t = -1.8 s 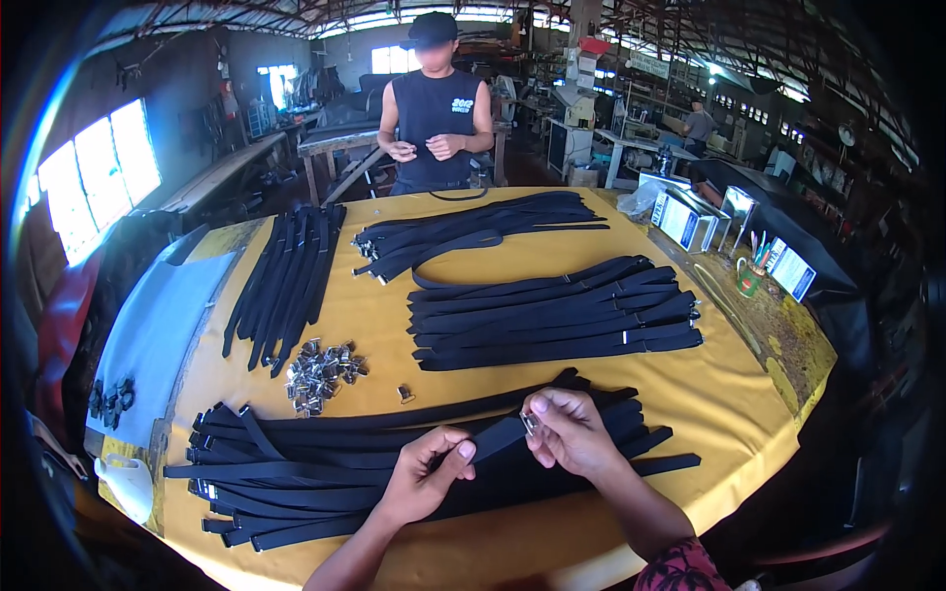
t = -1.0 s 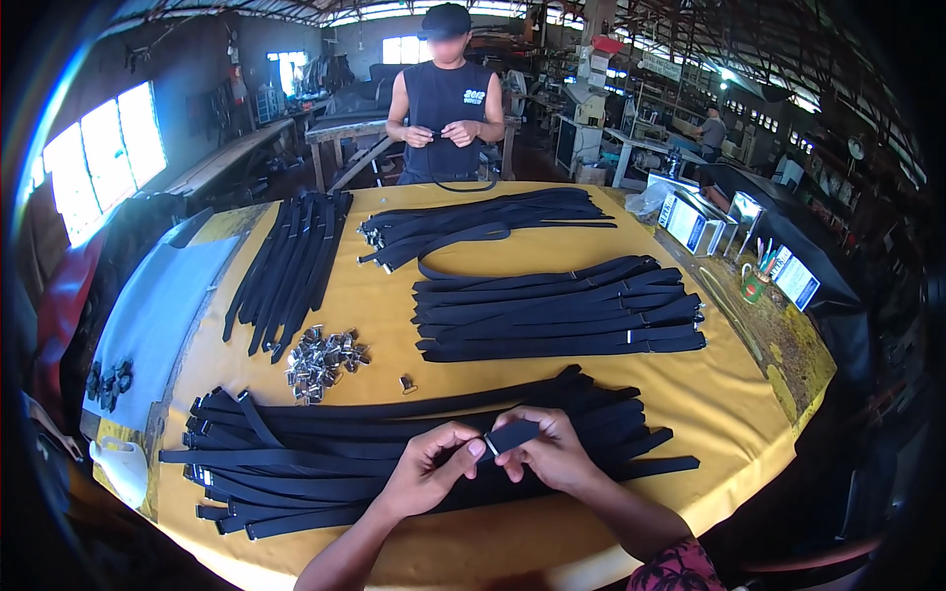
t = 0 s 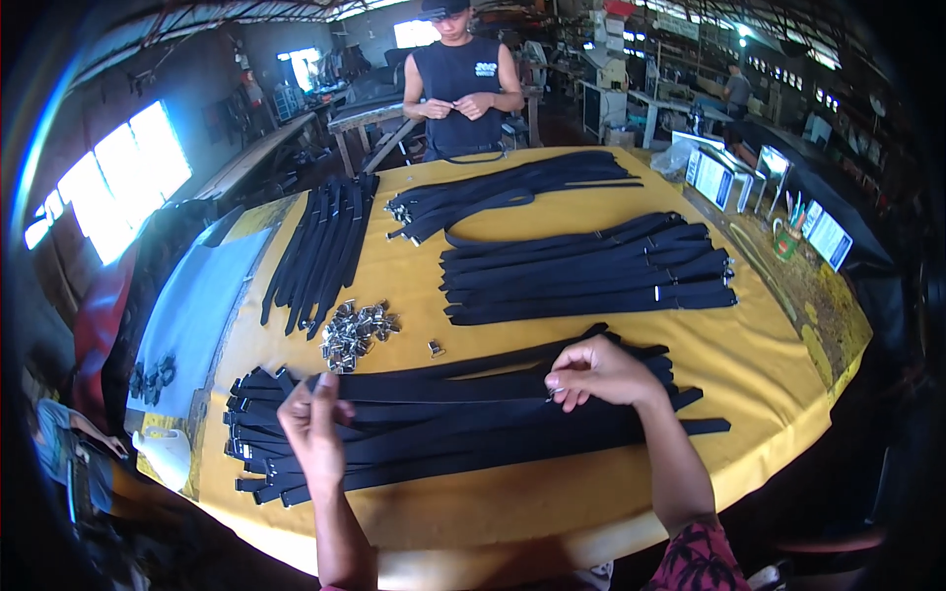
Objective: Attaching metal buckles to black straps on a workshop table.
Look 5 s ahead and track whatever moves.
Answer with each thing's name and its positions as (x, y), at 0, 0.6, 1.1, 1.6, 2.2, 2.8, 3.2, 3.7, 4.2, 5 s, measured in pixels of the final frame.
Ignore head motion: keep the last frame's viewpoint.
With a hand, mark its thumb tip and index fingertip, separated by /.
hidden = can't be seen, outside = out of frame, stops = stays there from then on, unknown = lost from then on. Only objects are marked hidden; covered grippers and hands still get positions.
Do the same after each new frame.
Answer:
black webbing strap: (440, 390) (485, 410) (485, 448) (469, 489) (486, 465) (498, 375) (497, 387) (495, 412) (495, 414) (516, 412)
silver metal buckle: (551, 394) (633, 386) (636, 404) (640, 428) (646, 428) (671, 427) (680, 424) stops
left hand: (326, 375)/(338, 409) (355, 410)/(366, 441) (407, 448)/(418, 468) (416, 524)/(398, 500) (403, 505)/(397, 491) (430, 396)/(428, 377) (448, 413)/(447, 376) (470, 438)/(459, 397) (482, 442)/(469, 403) (473, 418)/(461, 416)
right hand: (548, 380)/(551, 386) (629, 380)/(632, 377) (563, 389)/(552, 370) (468, 467)/(473, 466) (494, 422)/(495, 419) (533, 381)/(532, 372) (532, 387)/(530, 378) (521, 410)/(516, 401) (515, 409)/(513, 404) (505, 430)/(500, 403)

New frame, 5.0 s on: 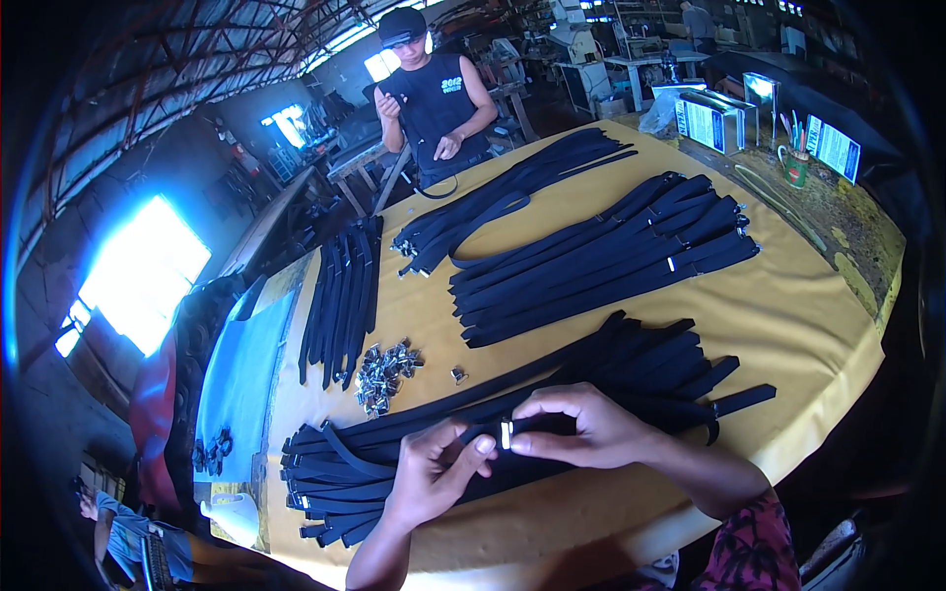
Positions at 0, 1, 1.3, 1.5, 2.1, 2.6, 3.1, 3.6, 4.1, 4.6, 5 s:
black webbing strap: (532, 428) (406, 431) (454, 450) (483, 445) (508, 418) (523, 411) (525, 421) (515, 450) (515, 446) (509, 465) (524, 483)
silver metal buckle: (714, 411) (519, 409) (508, 439) (523, 424) (571, 372) (585, 367) hidden hidden hidden hidden hidden
left hand: (490, 441)/(482, 440) (232, 453)/(243, 464) (391, 451)/(376, 433) (504, 452)/(491, 439) (449, 458)/(443, 450) (467, 436)/(465, 435) (470, 440)/(470, 444) (492, 461)/(489, 450) (491, 465)/(490, 437) (490, 470)/(487, 469) (505, 494)/(501, 488)
right hand: (520, 449)/(514, 423) (525, 423)/(519, 393) (515, 452)/(502, 426) (507, 457)/(499, 439) (581, 372)/(574, 358) (592, 370)/(584, 361) (598, 385)/(565, 379) (538, 451)/(538, 433) (534, 442)/(530, 436) (528, 470)/(517, 445) (526, 503)/(552, 482)

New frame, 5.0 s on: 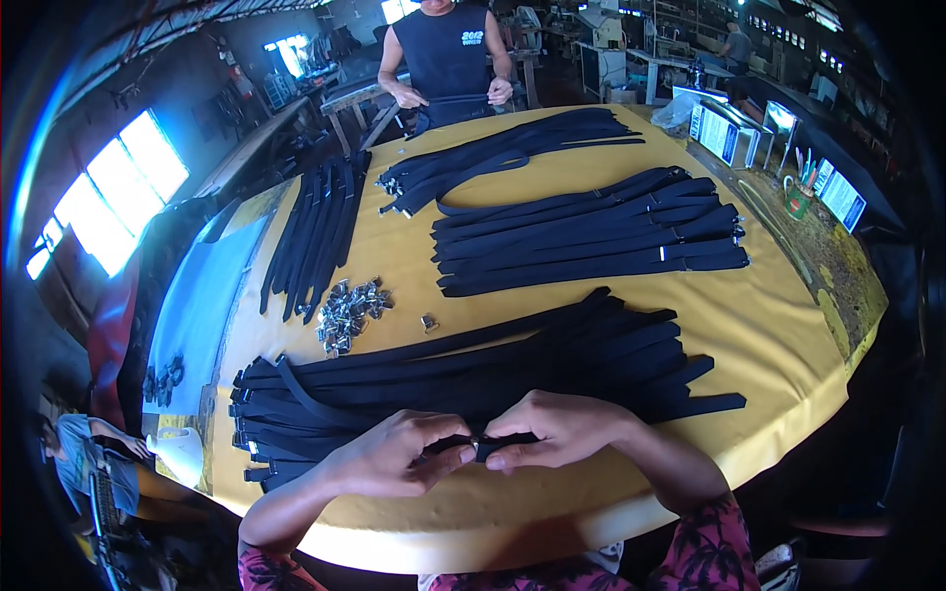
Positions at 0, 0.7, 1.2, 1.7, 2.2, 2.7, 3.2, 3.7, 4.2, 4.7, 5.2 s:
black webbing strap: (491, 448) (474, 382) (554, 329) (612, 221) (615, 228) hidden hidden hidden hidden hidden hidden
silver metal buckle: hidden hidden (727, 287) (747, 182) (739, 197) hidden hidden hidden hidden hidden hidden
black webbing strap: (312, 405) (312, 405) (312, 405) (312, 405) (312, 405) (312, 405) (312, 405) (312, 405) (343, 423) (364, 402) (339, 348)
left hand: (471, 457)/(466, 450) (397, 397)/(395, 397) (340, 361)/(329, 374) (441, 247)/(436, 251) (483, 255)/(482, 241) (503, 309)/(499, 298) (499, 405)/(495, 389) (504, 405)/(496, 389) (357, 427)/(348, 406) (304, 370)/(293, 364) (200, 296)/(195, 329)
right hand: (492, 469)/(518, 450) (549, 378)/(545, 381) (729, 289)/(723, 278) (744, 179)/(743, 174) (732, 190)/(739, 190) (628, 237)/(634, 231) (425, 306)/(417, 294) (478, 319)/(480, 309) (553, 313)/(550, 308) (471, 404)/(468, 409) (551, 323)/(547, 331)

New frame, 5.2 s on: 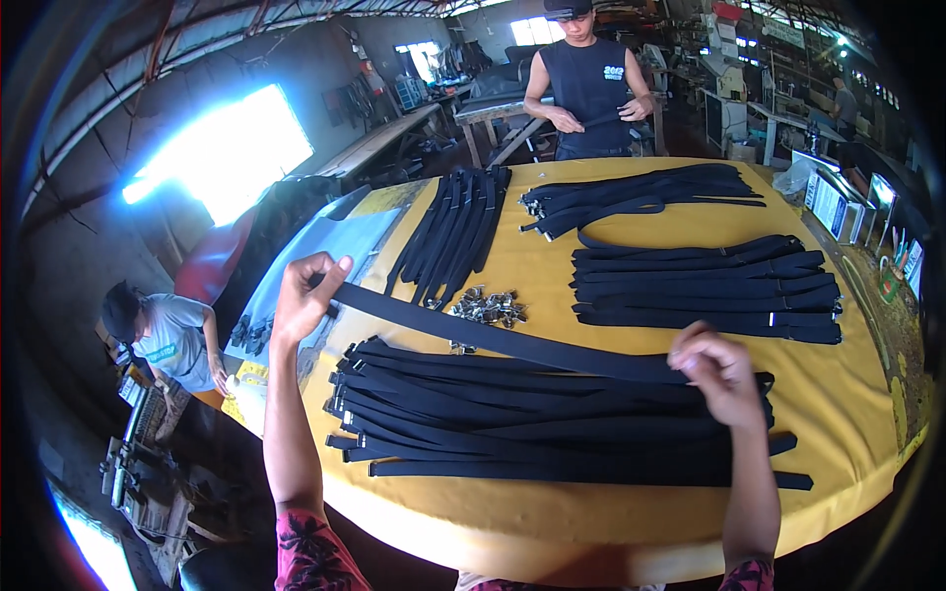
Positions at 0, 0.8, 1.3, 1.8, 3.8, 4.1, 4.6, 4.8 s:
silver metal buckle: hidden hidden hidden hidden (740, 346) (723, 352) (712, 350) (721, 365)
black webbing strap: (503, 341) (595, 410) (562, 403) hidden hidden hidden hidden hidden
left hand: (350, 262)/(333, 291) (444, 395)/(435, 361) (420, 384)/(403, 351) (667, 414)/(670, 363) (696, 357)/(697, 363) (700, 361)/(701, 368) (704, 358)/(681, 348) (703, 367)/(666, 381)
right hand: (682, 360)/(677, 366) (776, 351)/(779, 350) (755, 371)/(752, 361) (736, 389)/(736, 375) (753, 348)/(742, 328) (746, 353)/(732, 335) (729, 354)/(725, 340) (708, 368)/(709, 358)

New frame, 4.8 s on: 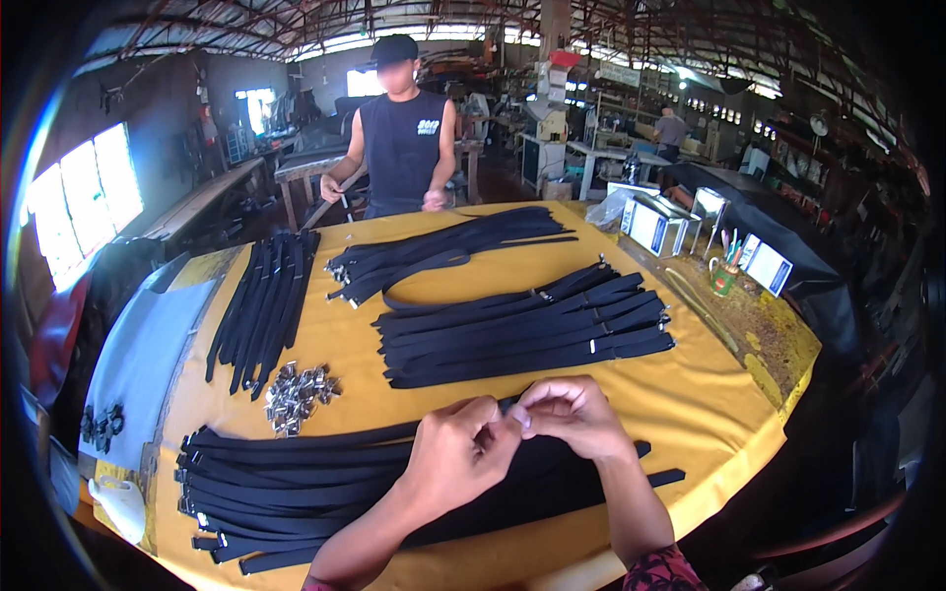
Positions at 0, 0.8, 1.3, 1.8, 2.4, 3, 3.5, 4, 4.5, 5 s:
silver metal buckle: (538, 411) (577, 433) hidden hidden hidden (611, 483) (611, 484) hidden hidden hidden
black webbing strap: (507, 406) (417, 459) (410, 482) (405, 464) (410, 476) (425, 502) (430, 502) (433, 499) (447, 500) (423, 506)
left hand: (519, 418)/(485, 438) (232, 440)/(249, 463) (340, 474)/(357, 498) (379, 527)/(364, 491) (381, 506)/(370, 494) (406, 514)/(397, 497) (428, 518)/(405, 491) (444, 522)/(418, 486) (433, 517)/(427, 488) (437, 518)/(426, 482)
right hand: (527, 416)/(526, 406) (577, 428)/(581, 425) (481, 445)/(471, 411) (426, 473)/(427, 479) (433, 476)/(438, 476) (444, 504)/(454, 502) (452, 503)/(457, 502) (449, 502)/(453, 504) (455, 495)/(463, 500) (439, 504)/(443, 505)

